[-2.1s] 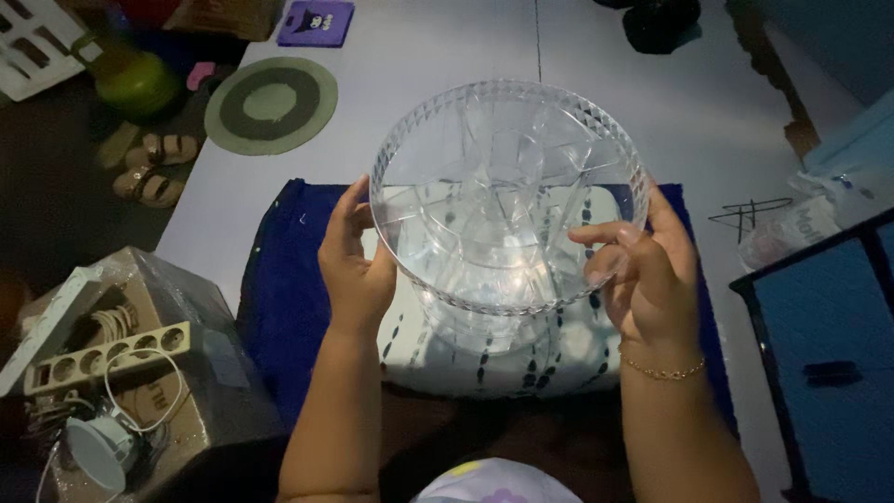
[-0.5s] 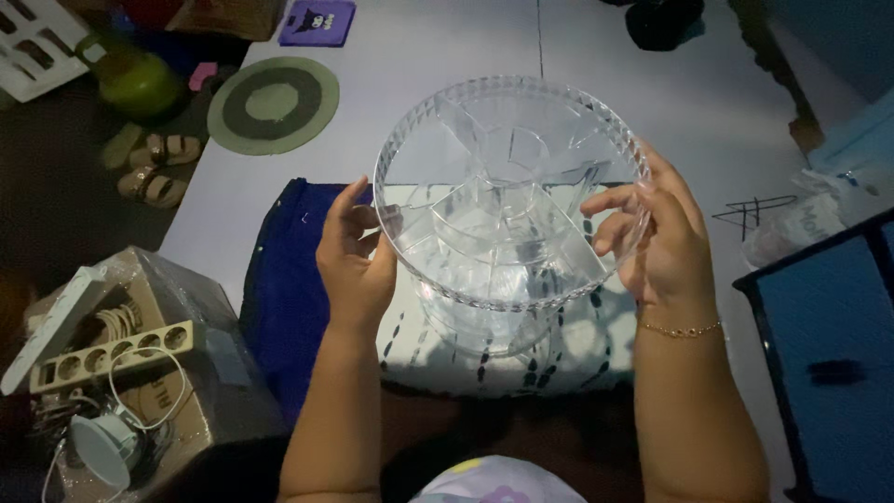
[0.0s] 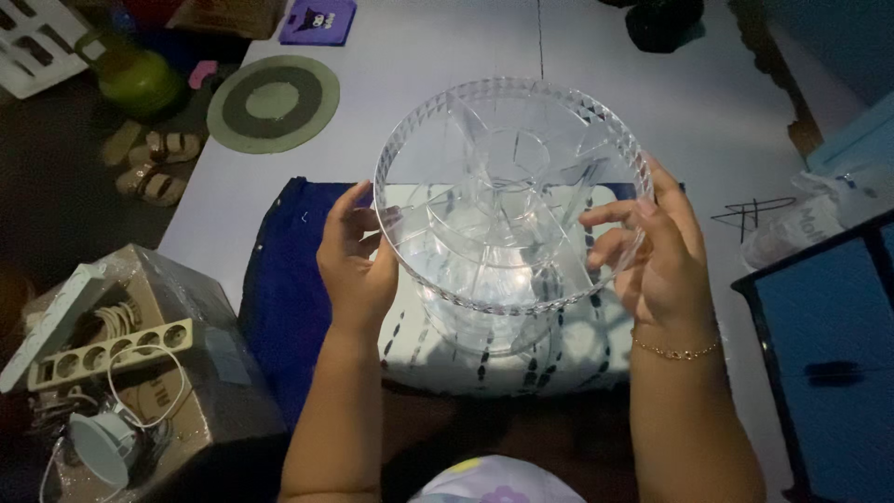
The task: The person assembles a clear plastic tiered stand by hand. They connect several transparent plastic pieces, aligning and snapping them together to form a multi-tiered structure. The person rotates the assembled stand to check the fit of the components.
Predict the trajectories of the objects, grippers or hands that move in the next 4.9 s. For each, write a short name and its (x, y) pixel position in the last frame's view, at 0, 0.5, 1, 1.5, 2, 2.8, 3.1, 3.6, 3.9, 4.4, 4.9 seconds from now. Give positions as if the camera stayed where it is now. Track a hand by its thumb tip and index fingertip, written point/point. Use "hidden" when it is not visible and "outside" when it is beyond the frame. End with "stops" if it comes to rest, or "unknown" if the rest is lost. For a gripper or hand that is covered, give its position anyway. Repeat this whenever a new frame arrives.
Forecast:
left hand: (401, 223)/(368, 183) (399, 226)/(368, 185) (400, 225)/(361, 182) (402, 224)/(364, 179) (398, 223)/(364, 176) (400, 223)/(366, 179) (399, 222)/(364, 179) (401, 224)/(366, 178) (403, 226)/(368, 180) (406, 251)/(356, 187) (399, 234)/(378, 196)
right hand: (642, 203)/(635, 161) (639, 206)/(636, 163) (635, 208)/(632, 169) (633, 218)/(638, 176) (631, 214)/(636, 176) (628, 206)/(630, 163) (626, 207)/(631, 167) (562, 310)/(656, 177) (528, 305)/(625, 218) (532, 296)/(614, 224) (535, 300)/(618, 224)

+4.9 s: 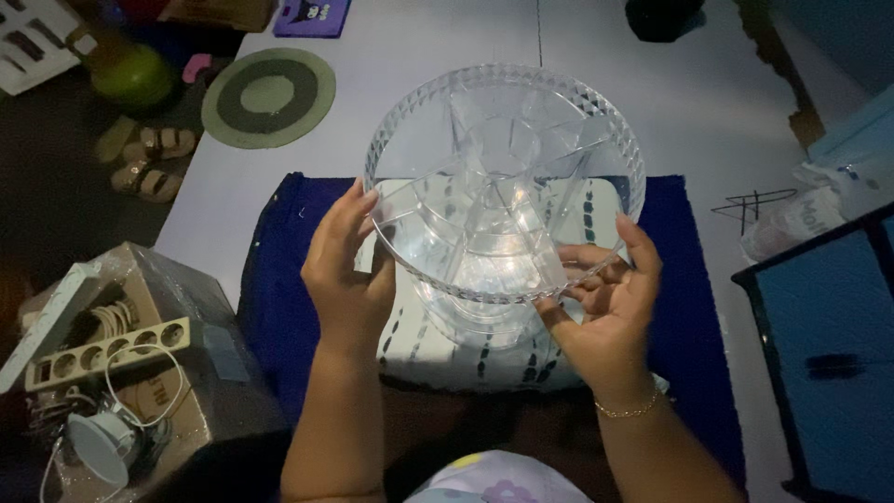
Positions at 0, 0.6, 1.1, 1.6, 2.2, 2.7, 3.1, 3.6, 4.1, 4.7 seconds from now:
left hand: (396, 231)/(374, 192) (389, 226)/(374, 195) (387, 227)/(371, 194) (388, 225)/(371, 193) (387, 224)/(370, 192) (386, 228)/(371, 192) (393, 222)/(340, 181) (394, 221)/(365, 185) (390, 222)/(364, 187) (390, 257)/(351, 246)
right hand: (534, 297)/(618, 219) (532, 301)/(617, 224) (572, 291)/(661, 195) (556, 302)/(617, 223) (552, 298)/(616, 223) (561, 289)/(615, 201) (561, 287)/(612, 203) (560, 277)/(612, 206) (562, 279)/(614, 206) (557, 288)/(612, 205)

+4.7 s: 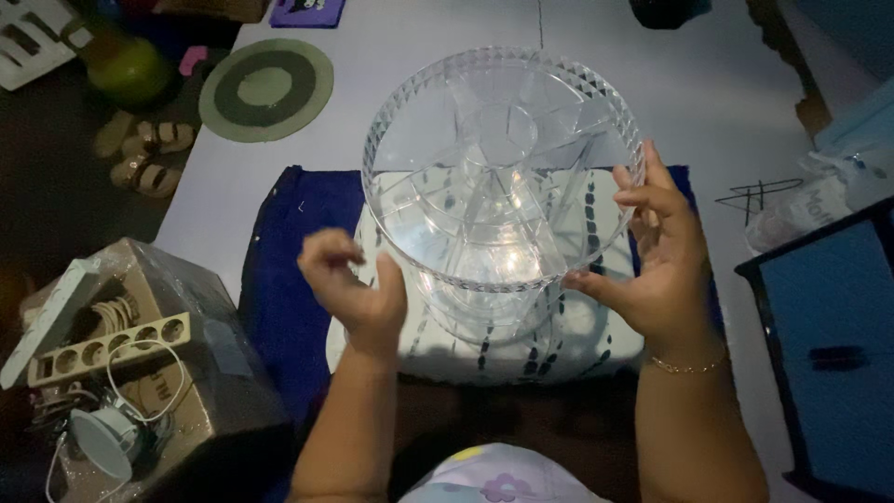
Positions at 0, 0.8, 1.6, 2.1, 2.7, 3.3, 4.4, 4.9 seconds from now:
left hand: (389, 253)/(350, 243) (542, 306)/(532, 274) (521, 310)/(510, 269) (459, 296)/(451, 278) (409, 255)/(397, 227) (398, 244)/(356, 208) (479, 270)/(496, 268) (478, 271)/(495, 268)
right hand: (559, 284)/(614, 198) (554, 293)/(582, 269) (526, 299)/(552, 277) (636, 253)/(661, 205) (556, 280)/(584, 260) (515, 296)/(545, 285) (502, 286)/(531, 288) (505, 287)/(530, 278)

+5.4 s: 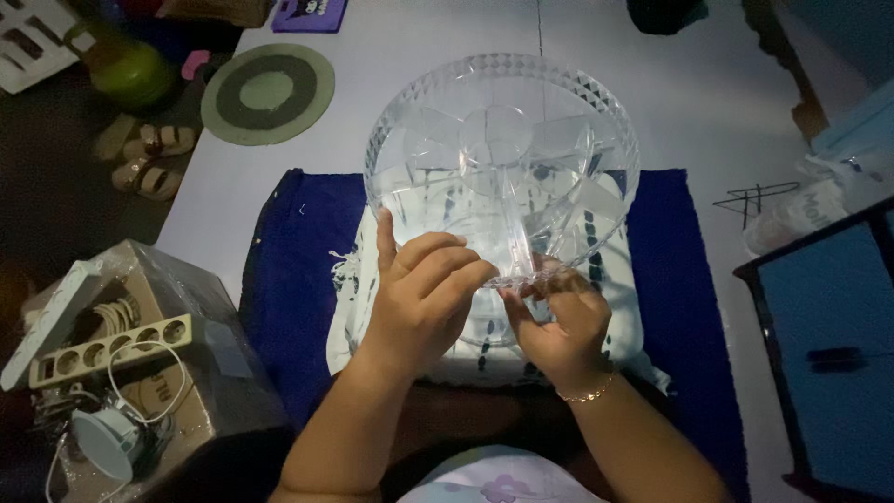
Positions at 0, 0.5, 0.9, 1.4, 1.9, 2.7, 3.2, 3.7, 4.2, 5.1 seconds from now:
left hand: (482, 270)/(492, 271) (477, 271)/(492, 272) (480, 272)/(492, 271) (485, 273)/(507, 269) (470, 277)/(494, 272) (469, 288)/(451, 265) (481, 304)/(455, 256) (495, 320)/(470, 248) (516, 332)/(505, 283) (520, 298)/(544, 271)
right hand: (501, 288)/(525, 287) (499, 286)/(525, 286) (510, 284)/(527, 275) (509, 285)/(528, 291) (509, 288)/(526, 296) (570, 258)/(576, 270) (554, 276)/(575, 290) (502, 312)/(523, 296) (592, 250)/(612, 241) (546, 275)/(559, 269)

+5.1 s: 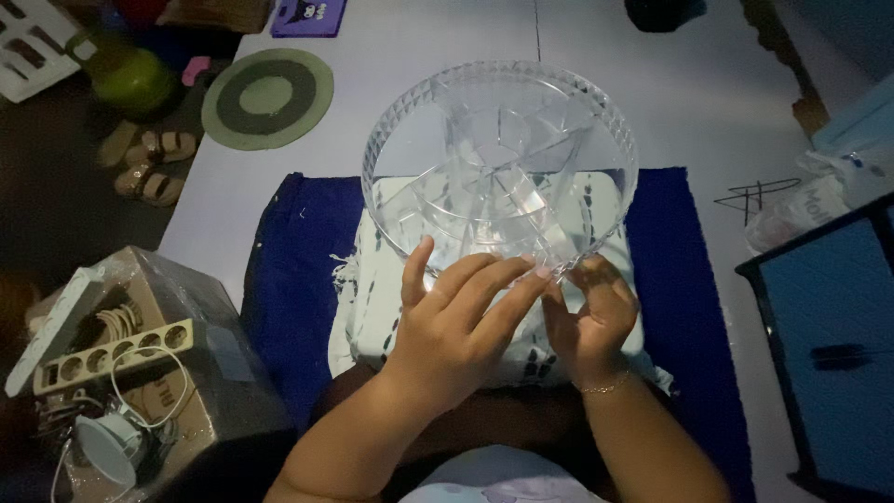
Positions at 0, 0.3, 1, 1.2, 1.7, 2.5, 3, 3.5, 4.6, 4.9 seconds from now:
left hand: (517, 298)/(541, 270) (515, 294)/(544, 266) (518, 296)/(550, 273) (514, 299)/(546, 276) (499, 290)/(500, 259) (453, 281)/(450, 265) (479, 292)/(471, 257) (495, 312)/(493, 268) (453, 286)/(450, 276) (476, 294)/(469, 272)
right hand: (544, 275)/(557, 268) (544, 278)/(557, 270) (541, 278)/(557, 268) (547, 283)/(557, 269) (556, 273)/(573, 267) (557, 316)/(569, 255) (532, 287)/(552, 267) (544, 278)/(552, 268) (478, 300)/(466, 273) (492, 294)/(477, 283)

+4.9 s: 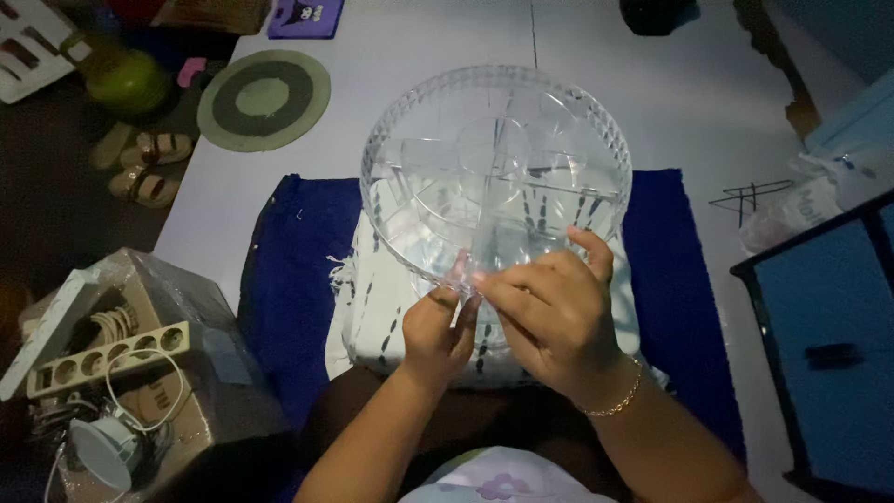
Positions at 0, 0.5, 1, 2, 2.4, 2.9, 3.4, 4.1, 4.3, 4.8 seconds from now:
left hand: (475, 294)/(468, 272) (485, 305)/(466, 272) (411, 256)/(391, 233) (471, 298)/(457, 294) (517, 344)/(507, 320) (511, 333)/(509, 303) (515, 328)/(522, 312) (453, 225)/(419, 133) (453, 226)/(425, 136) (452, 225)/(429, 142)
right hand: (492, 294)/(477, 283) (510, 293)/(494, 287) (585, 261)/(575, 258) (498, 309)/(501, 299) (500, 303)/(505, 286) (534, 293)/(540, 278) (521, 296)/(523, 290) (541, 175)/(537, 122) (541, 177)/(532, 138) (538, 181)/(528, 143)

